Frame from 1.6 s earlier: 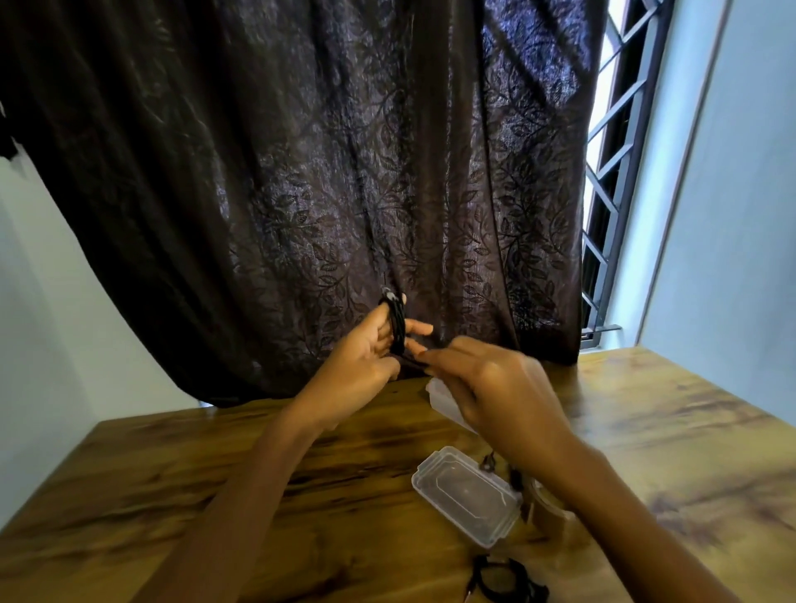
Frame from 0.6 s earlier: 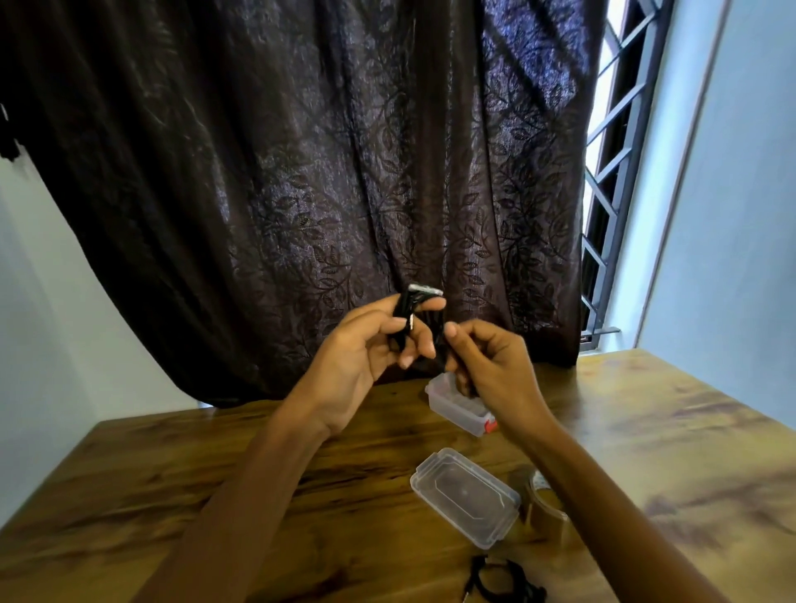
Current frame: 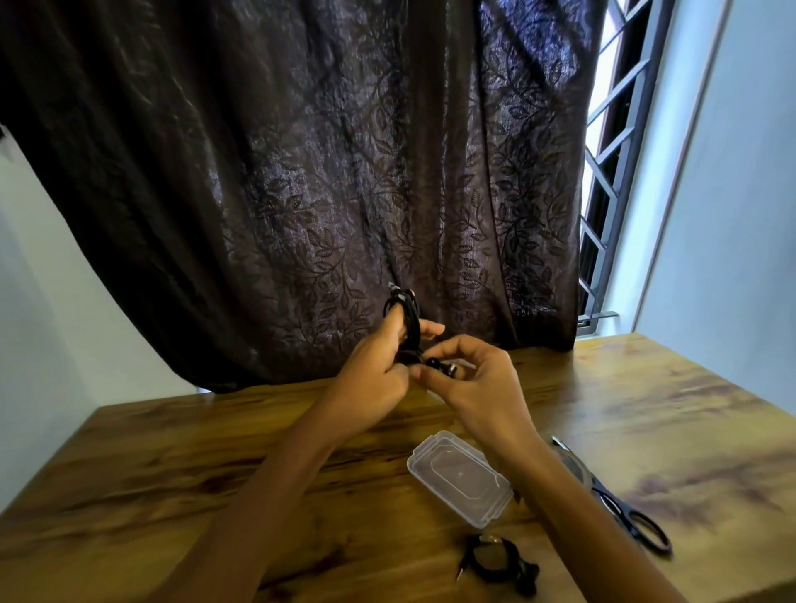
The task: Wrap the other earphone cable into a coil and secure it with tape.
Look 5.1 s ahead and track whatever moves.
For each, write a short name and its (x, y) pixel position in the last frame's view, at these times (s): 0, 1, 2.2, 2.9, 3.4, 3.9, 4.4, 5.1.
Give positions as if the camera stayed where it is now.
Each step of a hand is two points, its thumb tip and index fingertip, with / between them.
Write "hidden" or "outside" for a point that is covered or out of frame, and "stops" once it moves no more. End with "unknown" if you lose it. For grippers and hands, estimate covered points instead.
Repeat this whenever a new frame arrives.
black earphones with silver accents: (405, 327) (425, 418) (407, 547) stops
roll of brown packing tape: (571, 472) (571, 472) (571, 472) (571, 472) (552, 480) (522, 463) (450, 433) (417, 425)
left hand: (404, 363)/(442, 308) (421, 412)/(447, 396) (401, 536)/(387, 528) (395, 528)/(376, 510) (411, 494)/(405, 479) (435, 474)/(432, 461) (452, 434)/(438, 374) (421, 424)/(422, 374)
right hand: (407, 369)/(421, 360) (441, 410)/(431, 407) (416, 545)/(420, 539) (428, 526)/(425, 525) (542, 508)/(545, 477) (523, 479)/(522, 461) (453, 455)/(455, 427) (419, 402)/(415, 398)

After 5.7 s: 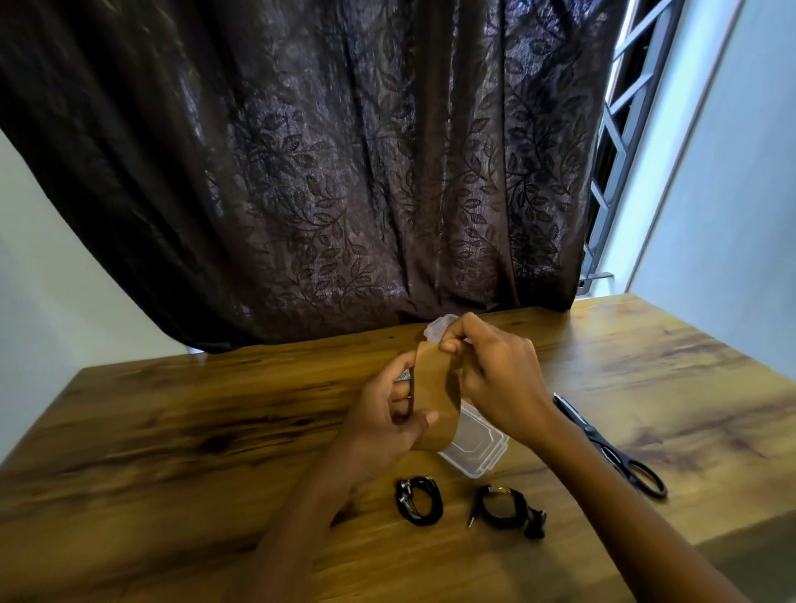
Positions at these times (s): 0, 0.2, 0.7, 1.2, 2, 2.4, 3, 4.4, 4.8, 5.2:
roll of brown packing tape: (434, 398) (430, 411) (432, 428) (463, 424) (517, 442) (508, 438) (484, 385) (467, 372) (462, 374) (456, 376)
black scissors: (608, 449) (608, 449) (608, 449) (608, 449) (606, 449) (602, 456) (605, 353) (554, 336) (558, 337) (553, 341)
left hand: (437, 411)/(435, 350) (438, 412)/(429, 357) (429, 353)/(444, 367) (456, 346)/(466, 358) (480, 370)/(489, 382) (475, 364)/(478, 371) (454, 310)/(459, 319) (440, 286)/(451, 291) (440, 287)/(448, 292) (438, 294)/(445, 299)
right hand: (455, 348)/(446, 348) (444, 354)/(436, 356) (434, 359)/(438, 368) (470, 352)/(462, 350) (630, 485)/(633, 482) (606, 478)/(622, 498) (591, 396)/(618, 396) (565, 378)/(587, 346) (573, 382)/(593, 347) (565, 388)/(598, 353)

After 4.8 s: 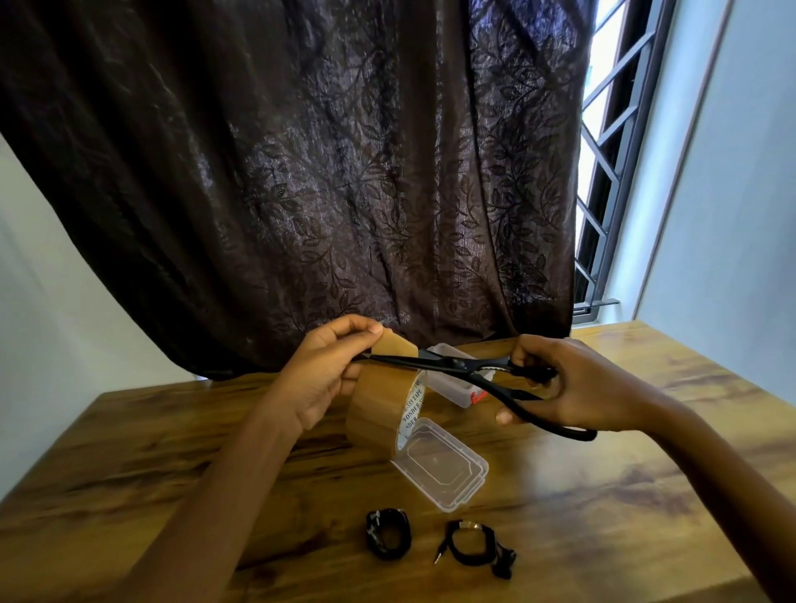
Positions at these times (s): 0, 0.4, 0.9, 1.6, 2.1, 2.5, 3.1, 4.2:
roll of brown packing tape: (384, 408) (380, 410) (381, 411) (390, 416) (421, 437) (424, 438) (434, 464) (475, 472)
black scissors: (479, 373) (475, 377) (470, 382) (473, 392) (493, 421) (538, 435) (562, 497) (587, 515)
cut strip of brown tape: hidden hidden hidden (389, 337) (406, 343) (410, 363) (416, 379) (427, 405)
left hand: (381, 325)/(388, 329) (379, 330)/(386, 335) (376, 333)/(381, 336) (370, 327)/(378, 335) (394, 347)/(404, 352) (393, 353)/(401, 361) (397, 367)/(412, 380) (407, 396)/(427, 418)
right hand: (496, 417)/(525, 383) (490, 423)/(526, 389) (495, 411)/(526, 401) (485, 441)/(527, 412) (499, 476)/(536, 456) (529, 469)/(559, 484) (572, 510)/(590, 522) (489, 497)/(486, 455)

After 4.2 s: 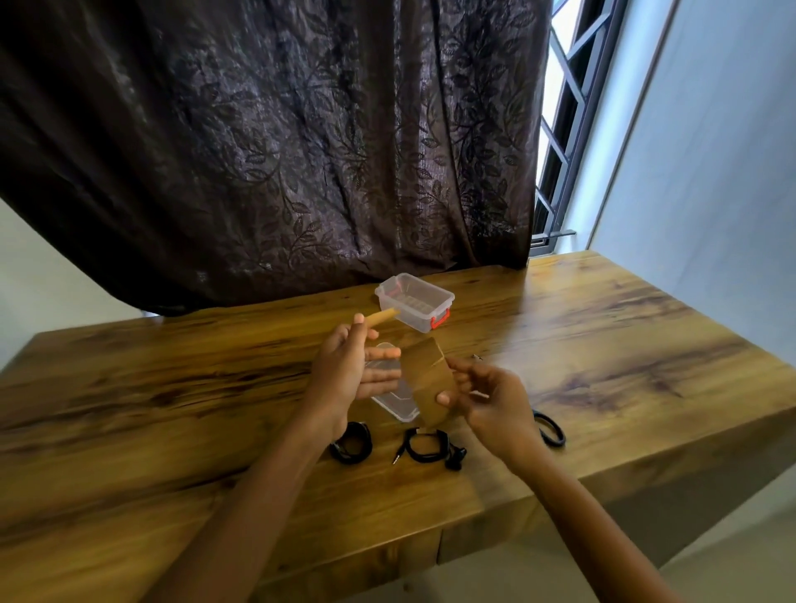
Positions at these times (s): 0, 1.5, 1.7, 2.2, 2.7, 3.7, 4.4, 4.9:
black earphones with silver accents: (351, 443) (351, 443) (351, 443) (351, 443) (359, 442) (355, 443) (356, 419) (374, 382)
roll of brown packing tape: (429, 380) (475, 394) stops
cut strip of brown tape: (381, 317) (358, 345) (350, 365) (362, 403) (378, 393) (383, 391) (390, 367) (407, 316)
left hand: (361, 309)/(381, 329) (342, 335)/(361, 341) (326, 347)/(347, 356) (333, 422)/(326, 416) (359, 427)/(375, 405) (351, 426)/(363, 413) (347, 408)/(350, 399) (377, 371)/(381, 362)
right hand: (441, 400)/(439, 363) (366, 350)/(361, 355) (367, 361)/(363, 371) (374, 404)/(365, 418) (387, 397)/(367, 419) (390, 396)/(367, 421) (391, 378)/(352, 408) (410, 327)/(377, 365)

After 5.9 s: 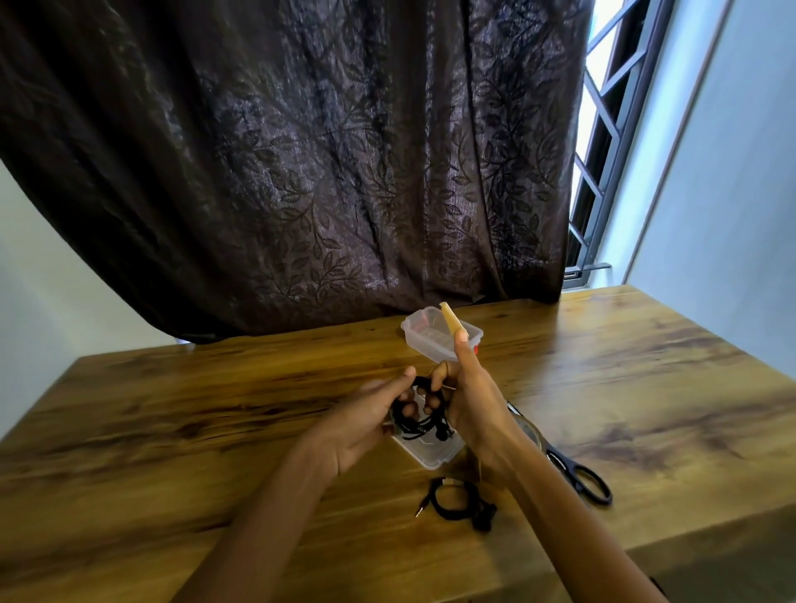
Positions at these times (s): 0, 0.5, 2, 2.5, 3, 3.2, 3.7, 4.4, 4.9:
black earphones with silver accents: (420, 409) (420, 379) (440, 369) (431, 373) (421, 381) (420, 381) (419, 379) (421, 378) (426, 384)
cut strip of brown tape: (451, 320) (457, 326) (447, 336) (432, 329) (420, 333) (422, 338) (420, 349) (420, 338) (421, 344)
left hand: (419, 370)/(429, 393) (407, 328)/(413, 366) (430, 314)/(446, 355) (410, 323)/(418, 367) (424, 341)/(427, 364) (419, 358)/(429, 371) (412, 354)/(427, 378) (412, 329)/(424, 367) (414, 339)/(420, 376)
right hand: (460, 330)/(435, 389) (471, 335)/(448, 351) (443, 367)/(463, 316) (442, 351)/(444, 338) (434, 360)/(423, 344) (437, 362)/(420, 354) (417, 363)/(438, 357) (418, 352)/(432, 315) (424, 364)/(434, 321)

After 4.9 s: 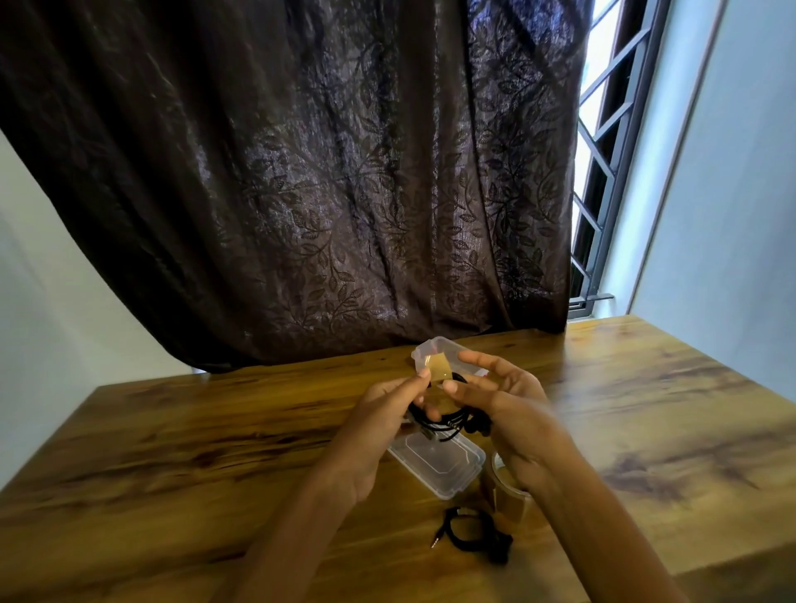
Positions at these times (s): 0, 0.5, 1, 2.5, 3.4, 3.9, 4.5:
black earphones with silver accents: (444, 408) (436, 394) (430, 395) (442, 417) (442, 407) (444, 409) (427, 472)
cut strip of brown tape: (439, 370) (437, 364) (431, 370) (442, 394) (443, 383) (445, 381) (428, 445)
left hand: (432, 366)/(439, 400) (423, 354)/(423, 392) (413, 344)/(434, 378) (423, 369)/(435, 416) (425, 359)/(422, 409) (427, 364)/(428, 413) (410, 446)/(421, 450)
right hand: (442, 389)/(449, 349) (440, 375)/(447, 341) (431, 363)/(426, 352) (441, 369)/(442, 410) (433, 399)/(433, 386) (438, 383)/(429, 386) (431, 449)/(434, 448)

